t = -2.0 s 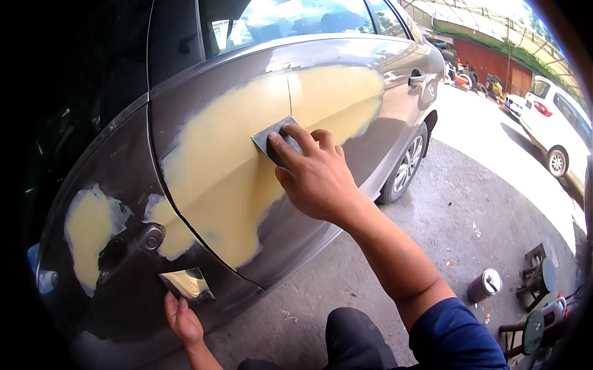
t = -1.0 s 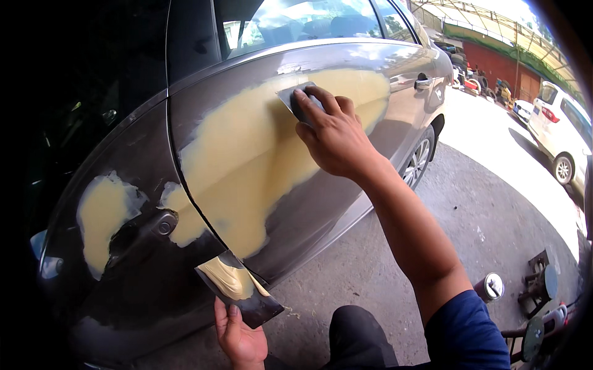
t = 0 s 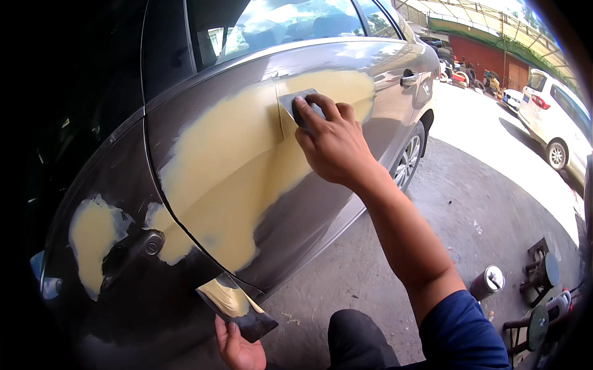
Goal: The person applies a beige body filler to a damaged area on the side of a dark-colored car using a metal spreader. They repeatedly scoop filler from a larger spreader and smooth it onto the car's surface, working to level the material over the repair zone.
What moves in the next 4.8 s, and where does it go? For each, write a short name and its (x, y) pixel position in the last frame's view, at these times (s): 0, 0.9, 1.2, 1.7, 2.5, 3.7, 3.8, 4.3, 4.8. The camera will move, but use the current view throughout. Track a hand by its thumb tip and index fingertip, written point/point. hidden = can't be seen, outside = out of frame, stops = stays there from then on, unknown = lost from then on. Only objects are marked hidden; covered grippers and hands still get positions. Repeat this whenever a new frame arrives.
small gray metal spreader: (300, 111) (304, 138) (295, 82) (302, 201) (308, 312) (300, 288) (302, 293) (342, 124) (296, 83)
large dark metal spreader loaded with beige filler: (236, 308) (244, 307) (247, 305) (249, 299) (255, 291) (273, 301) (276, 298) (257, 319) (267, 326)
left hand: (234, 325)/(223, 298) (241, 323)/(230, 298) (244, 323)/(233, 297) (247, 315)/(237, 289) (261, 319)/(250, 292) (269, 314)/(265, 296) (271, 315)/(265, 297) (252, 329)/(245, 311) (262, 337)/(255, 318)
right hand: (302, 133)/(300, 103) (306, 168)/(301, 134) (301, 100)/(297, 80) (310, 231)/(299, 200) (314, 313)/(305, 297) (313, 311)/(297, 296) (313, 313)/(299, 301) (343, 139)/(342, 115) (306, 94)/(293, 83)

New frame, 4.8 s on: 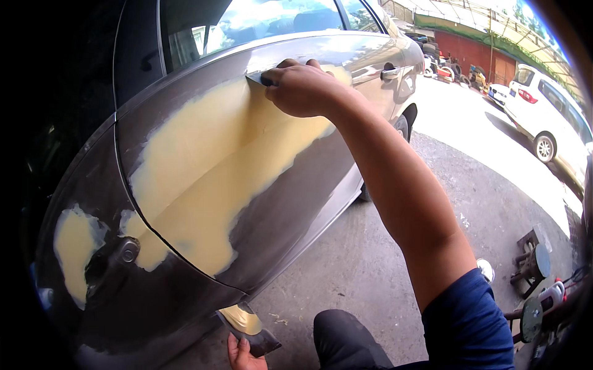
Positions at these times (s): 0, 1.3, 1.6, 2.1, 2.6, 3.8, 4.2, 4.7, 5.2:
small gray metal spreader: (266, 80) (256, 86) (270, 141) (287, 83) (283, 113) (313, 306) (338, 307) (319, 301) (306, 301)
large dark metal spreader loaded with beige filler: (249, 329) (249, 331) (248, 333) (248, 333) (253, 330) (255, 297) (279, 284) (295, 297) (292, 317)
left hand: (245, 340)/(237, 321) (247, 343)/(239, 323) (245, 345)/(237, 326) (245, 343)/(237, 324) (248, 338)/(243, 324) (248, 304)/(242, 287) (277, 301)/(267, 281) (291, 310)/(294, 296) (279, 315)/(284, 301)
right hand: (276, 91)/(264, 80) (264, 103)/(263, 86) (273, 168)/(265, 138) (293, 98)/(287, 80) (286, 133)/(280, 108) (320, 313)/(312, 304) (346, 309)/(339, 297) (323, 301)/(322, 287) (329, 318)/(300, 308)

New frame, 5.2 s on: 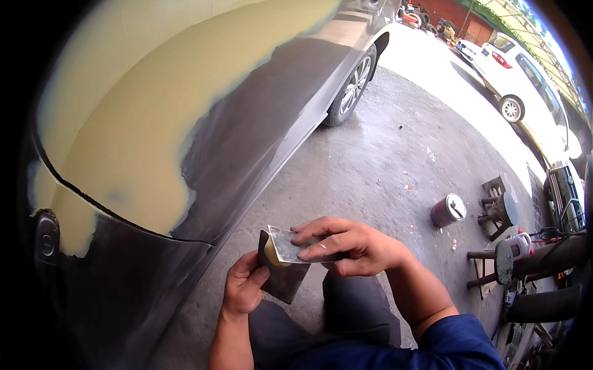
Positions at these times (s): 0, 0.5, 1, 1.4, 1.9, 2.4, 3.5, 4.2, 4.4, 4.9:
small gray metal spreader: (304, 246) (326, 222) (373, 103) outside outside (288, 4) outside (261, 35) (288, 126) outside
large dark metal spreader loaded with beige filler: (282, 269) (297, 231) (292, 211) (296, 215) (294, 224) (280, 221) (244, 212) (231, 214) (226, 203) (224, 215)
left hand: (264, 270)/(267, 249) (287, 245)/(284, 217) (286, 225)/(277, 204) (293, 230)/(280, 206) (290, 237)/(277, 214) (278, 236)/(263, 212) (246, 241)/(212, 207) (242, 252)/(201, 210) (239, 242)/(194, 200) (239, 255)/(189, 213)
right hand: (335, 264)/(302, 259) (331, 252)/(321, 232) (376, 123)/(367, 102) outside outside (292, 30)/outside outside (264, 75)/(257, 25) (318, 167)/(283, 111) outside

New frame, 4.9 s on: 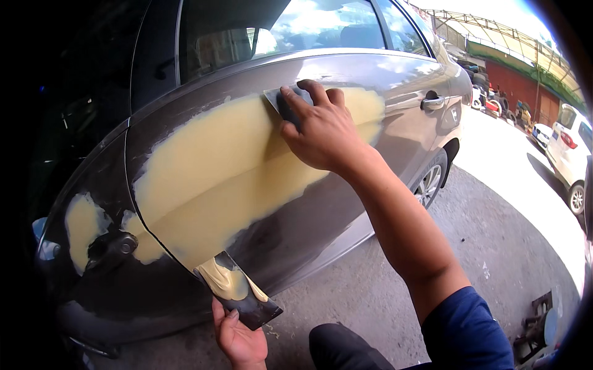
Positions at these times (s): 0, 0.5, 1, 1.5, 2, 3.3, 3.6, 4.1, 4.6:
small gray metal spreader: (288, 105) (264, 170) (330, 106) (293, 149) (337, 98) (325, 304) (329, 292) (328, 277) (320, 279)
large dark metal spreader loaded with beige filler: (237, 290) (238, 295) (243, 295) (248, 296) (251, 296) (263, 274) (303, 287) (304, 305) (289, 285)
left hand: (232, 315)/(218, 279) (235, 320)/(222, 285) (237, 318)/(226, 284) (244, 318)/(232, 285) (248, 318)/(236, 283) (269, 303)/(248, 269) (306, 311)/(305, 286) (291, 309)/(294, 289) (281, 301)/(274, 278)
right hand: (289, 127)/(289, 94) (265, 201)/(260, 160) (327, 125)/(332, 94) (292, 177)/(294, 139) (337, 113)/(339, 87) (335, 304)/(324, 288) (336, 291)/(328, 272) (350, 293)/(326, 285) (329, 303)/(321, 285)

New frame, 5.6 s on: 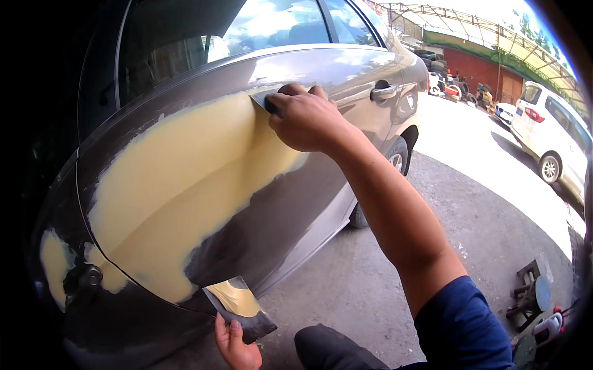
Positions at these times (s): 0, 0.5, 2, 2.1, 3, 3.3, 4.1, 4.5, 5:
small gray metal spreader: (270, 102) (282, 149) (275, 247) (273, 199) (259, 170) (298, 104) (307, 123) (298, 138) (295, 268)
large dark metal spreader loaded with beige filler: (239, 309) (240, 307) (216, 285) (213, 289) (216, 300) (214, 302) (225, 300) (232, 295) (232, 277)
left hand: (234, 323)/(225, 303) (236, 320)/(227, 298) (208, 305)/(196, 279) (206, 306)/(195, 280) (210, 316)/(199, 292) (209, 317)/(197, 295) (219, 315)/(207, 293) (226, 311)/(214, 287) (227, 295)/(211, 270)
right hand: (277, 119)/(275, 103) (286, 175)/(280, 145) (285, 253)/(270, 221) (284, 229)/(272, 192) (262, 199)/(258, 163) (297, 121)/(300, 94) (308, 145)/(308, 115) (301, 161)/(298, 134) (308, 288)/(292, 271)

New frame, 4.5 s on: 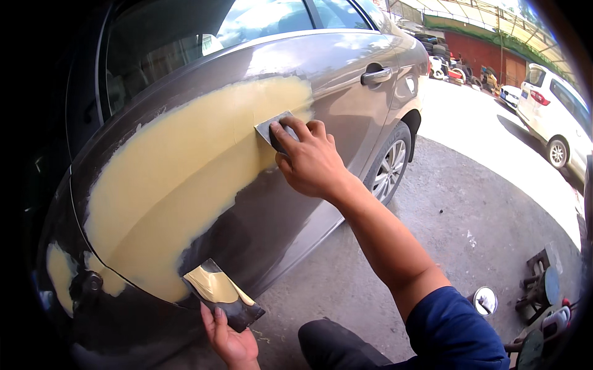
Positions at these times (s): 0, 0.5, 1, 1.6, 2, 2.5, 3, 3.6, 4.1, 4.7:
small gray metal spreader: (279, 132) (283, 267) (283, 258) (272, 86) (285, 128) (266, 90) (287, 130) (282, 138) (262, 89) (284, 125)
large dark metal spreader loaded with beige filler: (222, 295) (219, 278) (216, 278) (227, 299) (233, 296) (232, 300) stops
left hand: (217, 310)/(205, 287) (213, 296)/(199, 271) (216, 298)/(200, 275) (221, 315)/(209, 294) (230, 315)/(217, 292) (232, 323)/(216, 295) (231, 322)/(216, 294) unknown
right hand: (283, 156)/(278, 128) (297, 287)/(280, 270) (298, 277)/(283, 262) (283, 98)/(279, 86) (286, 152)/(282, 123) (275, 105)/(271, 91) (291, 155)/(285, 125) (285, 162)/(280, 133) (265, 104)/(266, 87) (285, 151)/(283, 119)

